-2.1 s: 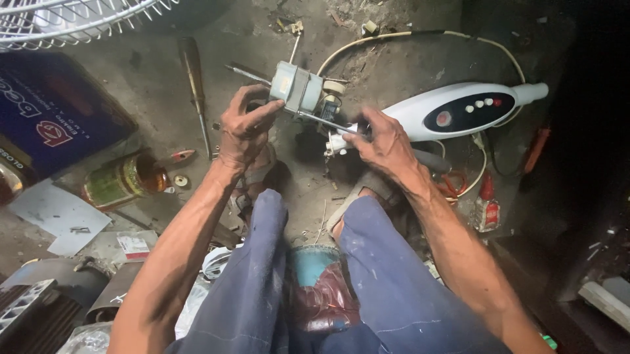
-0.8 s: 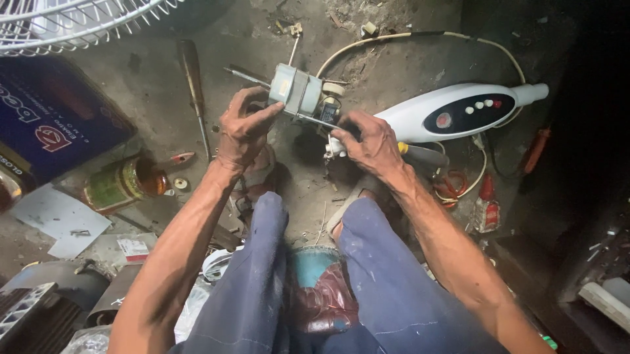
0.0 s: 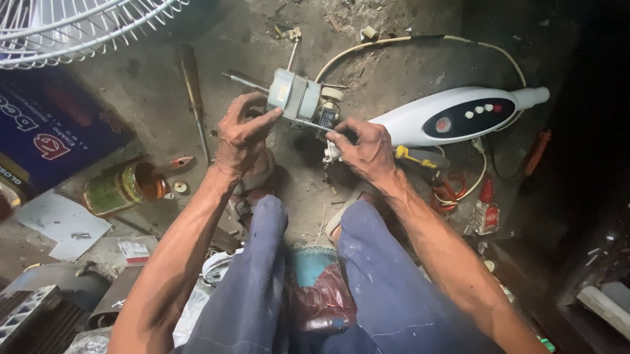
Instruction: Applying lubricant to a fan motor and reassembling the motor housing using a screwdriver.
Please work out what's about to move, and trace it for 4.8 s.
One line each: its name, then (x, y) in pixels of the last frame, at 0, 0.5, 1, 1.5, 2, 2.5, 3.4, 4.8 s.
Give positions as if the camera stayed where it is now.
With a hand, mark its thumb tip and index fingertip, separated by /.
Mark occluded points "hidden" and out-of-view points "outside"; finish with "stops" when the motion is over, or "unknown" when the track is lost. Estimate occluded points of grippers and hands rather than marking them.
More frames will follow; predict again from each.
grey fan motor with shaft: (294, 95) (296, 93) (303, 98) (299, 90) (294, 82) (295, 77) (298, 75) (293, 90)
long screwdriver with yellow and grey handle: (400, 151) (400, 151) (389, 148) (384, 145) (374, 115) (375, 99) (370, 95) (405, 30)
left hand: (274, 115)/(283, 110) (308, 123)/(308, 130) (317, 111)/(312, 87) (292, 54)/(290, 67) (292, 28)/(274, 69) (276, 23)/(276, 57) (274, 25)/(273, 61) (292, 107)/(268, 69)
right hand: (331, 136)/(337, 136) (331, 138)/(335, 129) (401, 164)/(403, 149) (431, 191)/(423, 168) (429, 170)/(424, 151) (419, 174)/(396, 148) (417, 152)/(412, 135) (388, 158)/(374, 125)

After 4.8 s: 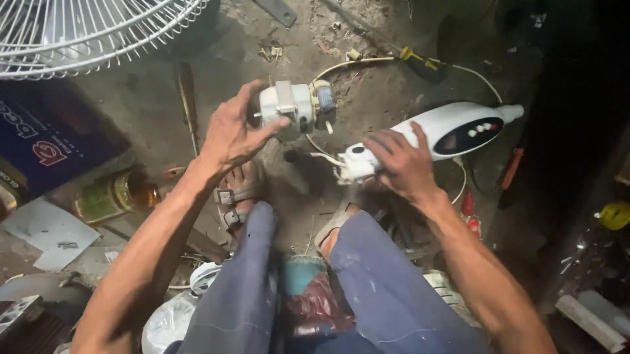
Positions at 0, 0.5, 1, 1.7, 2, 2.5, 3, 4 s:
grey fan motor with shaft: (290, 107) (288, 126) (282, 127) (287, 132) stops
white fan stand with control buttons: (435, 136) (438, 136) (427, 131) (426, 138) (425, 137) (419, 143) stops
long metal bolt: hidden hidden (197, 207) (197, 207) (197, 207) (197, 207) (205, 207) (292, 179)
left hand: (289, 124)/(266, 88) (271, 98)/(252, 117) (223, 129)/(224, 133) (233, 131)/(209, 106) outside (203, 214)/(195, 206) (209, 222)/(205, 197) (235, 218)/(233, 197)
right hand: (380, 172)/(366, 140) (381, 169)/(368, 136) (365, 158)/(368, 132) (359, 168)/(358, 150) (358, 176)/(355, 157) (347, 178)/(347, 165) (286, 218)/(285, 211) (298, 176)/(301, 176)

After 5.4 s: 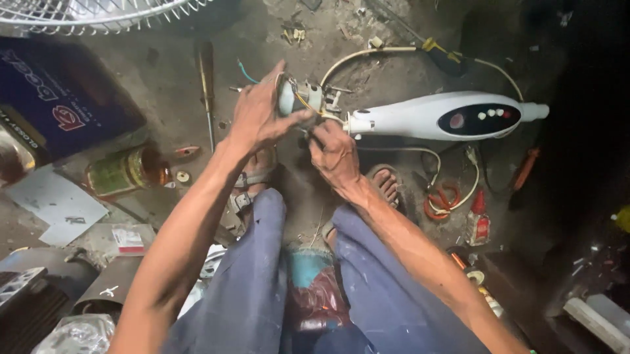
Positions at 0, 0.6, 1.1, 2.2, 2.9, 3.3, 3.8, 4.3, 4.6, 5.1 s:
grey fan motor with shaft: (300, 100) (287, 112) stops
long screwdriver with yellow and grey handle: (415, 34) (415, 34) (415, 41) (367, 165) (367, 166) (369, 166) (368, 167) (364, 168) stops
left hand: (310, 117)/(287, 75) (282, 128)/(276, 87) (201, 158)/(203, 143) (262, 146)/(262, 143) (268, 138)/(267, 137) stops
right hand: (312, 139)/(310, 135) (357, 123)/(358, 109) (435, 65)/(441, 47) (393, 182)/(398, 169) (397, 184)/(401, 170) (400, 184)/(404, 169) (397, 185)/(403, 170) (392, 188)/(406, 176) (387, 201)/(398, 186) (387, 193)/(403, 179)

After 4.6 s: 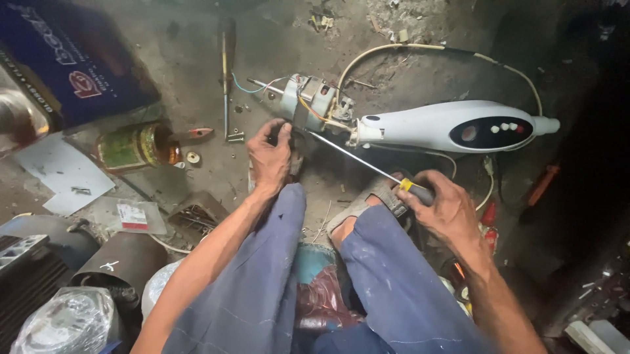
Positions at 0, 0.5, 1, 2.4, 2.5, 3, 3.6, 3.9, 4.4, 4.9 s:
long screwdriver with yellow and grey handle: (382, 172) (385, 168) (383, 169) (384, 169) (384, 166) (379, 174) (386, 166) (383, 170) (382, 164) (384, 159)
right hand: (404, 201)/(416, 187) (404, 193)/(422, 180) (402, 192)/(425, 168) (399, 192)/(430, 158) (404, 186)/(425, 170) (399, 201)/(409, 178) (411, 180)/(429, 174) (405, 193)/(426, 165) (401, 190)/(422, 176) (407, 183)/(415, 172)

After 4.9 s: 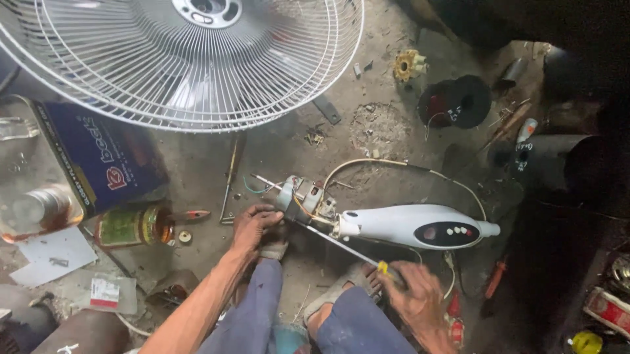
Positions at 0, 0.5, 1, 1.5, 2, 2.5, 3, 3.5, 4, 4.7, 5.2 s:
grey fan motor with shaft: (300, 199) (299, 199) (301, 200) (300, 198) (296, 199) (301, 197) (300, 197) (300, 204) (299, 201) (300, 202) (306, 215)
long screwdriver with yellow and grey handle: (364, 258) (363, 263) (364, 261) (363, 264) (364, 264) (364, 266) (365, 267) (414, 253) (439, 196) (368, 167) (371, 165)
left hand: (276, 218)/(272, 209) (276, 219)/(272, 210) (277, 219)/(273, 211) (280, 216)/(272, 211) (288, 195)/(274, 164) (286, 183)/(291, 176) (285, 182)/(284, 169) (259, 181)/(263, 177) (259, 181)/(252, 172) (253, 180)/(252, 187) outside
right hand: (383, 278)/(389, 268) (391, 296)/(402, 272) (391, 288)/(387, 269) (381, 282)/(380, 266) (381, 279)/(384, 266) (377, 274)/(382, 260) (378, 268)/(378, 275) (394, 274)/(395, 260) (367, 200)/(384, 200) (371, 197)/(373, 180) (353, 235)/(353, 219)

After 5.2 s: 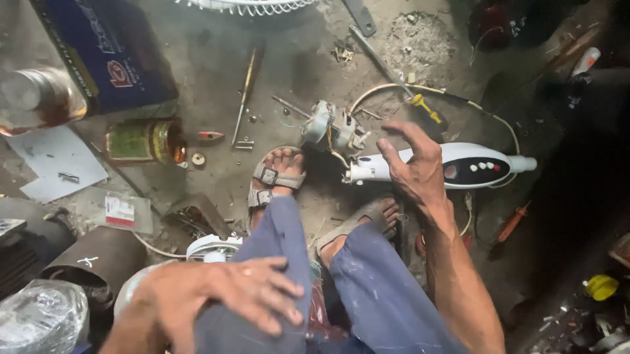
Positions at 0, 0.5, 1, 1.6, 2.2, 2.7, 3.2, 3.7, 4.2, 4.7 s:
long screwdriver with yellow and grey handle: (402, 85) (402, 85) (402, 85) (402, 85) (402, 85) (402, 85) (404, 84) (432, 102) (401, 178) (402, 182)
long metal bolt: (243, 148) (243, 145) (283, 137) (340, 125) (344, 126) (345, 128) hidden hidden hidden hidden
left hand: outside/(270, 333) (241, 158)/(237, 149) (292, 183)/(308, 175) (329, 135)/(323, 119) (345, 147)/(332, 126) (348, 148)/(340, 118) (347, 128)/(330, 116) (238, 169)/(237, 160) (253, 154)/(253, 152) (330, 124)/(330, 121)
right hand: (382, 146)/(384, 127) (376, 146)/(372, 139) (327, 177)/(321, 166) (352, 136)/(355, 134) (356, 134)/(355, 133) (365, 140)/(357, 131) (417, 114)/(432, 97) (428, 136)/(444, 123) (415, 200)/(423, 189) (418, 201)/(427, 191)

